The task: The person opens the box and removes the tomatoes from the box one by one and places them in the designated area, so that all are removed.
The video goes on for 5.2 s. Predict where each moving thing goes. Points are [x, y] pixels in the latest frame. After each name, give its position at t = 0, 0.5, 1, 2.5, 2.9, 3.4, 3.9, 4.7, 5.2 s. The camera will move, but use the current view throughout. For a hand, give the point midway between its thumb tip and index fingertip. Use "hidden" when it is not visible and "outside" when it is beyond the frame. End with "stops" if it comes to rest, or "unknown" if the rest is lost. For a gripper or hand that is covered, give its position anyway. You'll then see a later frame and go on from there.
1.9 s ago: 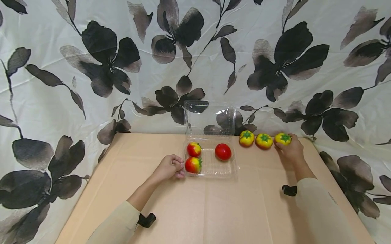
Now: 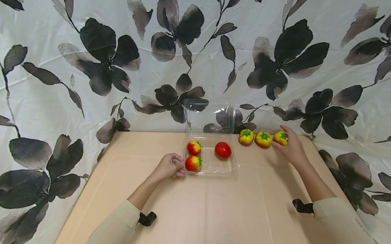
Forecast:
red and yellow tomato: [223, 150] [223, 150] [223, 150] [218, 153] [216, 155] [216, 155] [216, 156] [218, 155] [219, 152]
right hand: [276, 133] [256, 136] [236, 141] [214, 154] [212, 157] [212, 159] [213, 160] [214, 158] [217, 155]

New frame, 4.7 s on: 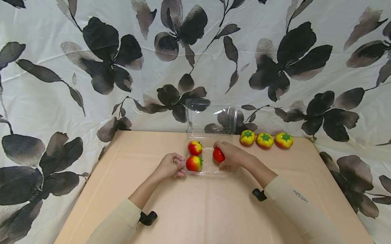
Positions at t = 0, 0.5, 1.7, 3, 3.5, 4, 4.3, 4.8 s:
red and yellow tomato: [219, 155] [221, 153] [232, 145] [253, 151] [255, 153] [255, 154] stops
right hand: [216, 158] [218, 156] [227, 147] [250, 150] [254, 152] [253, 154] stops

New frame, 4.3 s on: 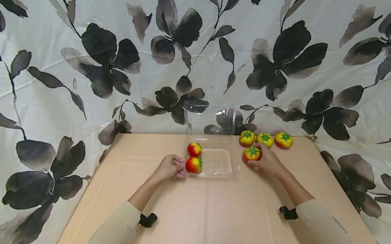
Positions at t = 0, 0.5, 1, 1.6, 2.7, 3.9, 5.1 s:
right hand: [251, 154] [250, 154] [249, 154] [249, 153] [250, 152] [230, 150] [200, 149]

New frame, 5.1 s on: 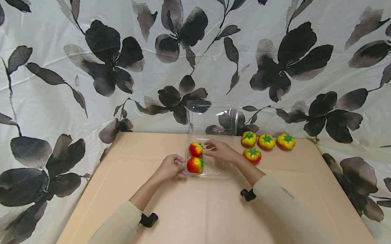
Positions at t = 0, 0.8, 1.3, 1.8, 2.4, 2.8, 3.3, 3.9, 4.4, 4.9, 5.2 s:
red and yellow tomato: [196, 149] [196, 150] [196, 149] [196, 149] [196, 148] [196, 149] [197, 149] [196, 149] [198, 146] [205, 142] [211, 141]
right hand: [202, 149] [195, 149] [194, 149] [194, 149] [195, 147] [195, 147] [195, 148] [194, 148] [196, 145] [204, 141] [210, 140]

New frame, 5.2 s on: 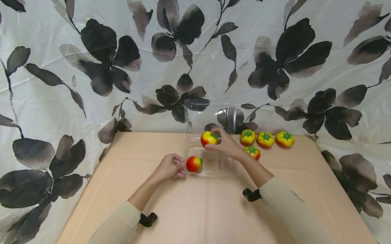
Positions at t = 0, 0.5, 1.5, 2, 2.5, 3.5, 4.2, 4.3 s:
red and yellow tomato: [210, 140] [227, 138] [262, 143] [274, 146] [277, 151] [273, 157] stops
right hand: [208, 138] [226, 137] [261, 141] [273, 145] [275, 149] [271, 156] stops

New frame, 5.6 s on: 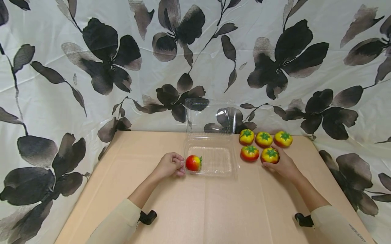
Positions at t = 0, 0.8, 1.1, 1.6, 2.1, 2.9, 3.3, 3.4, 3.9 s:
right hand: [267, 154] [272, 152] [271, 150] [259, 149] [239, 149] [217, 154] [208, 157] [206, 158] [197, 161]

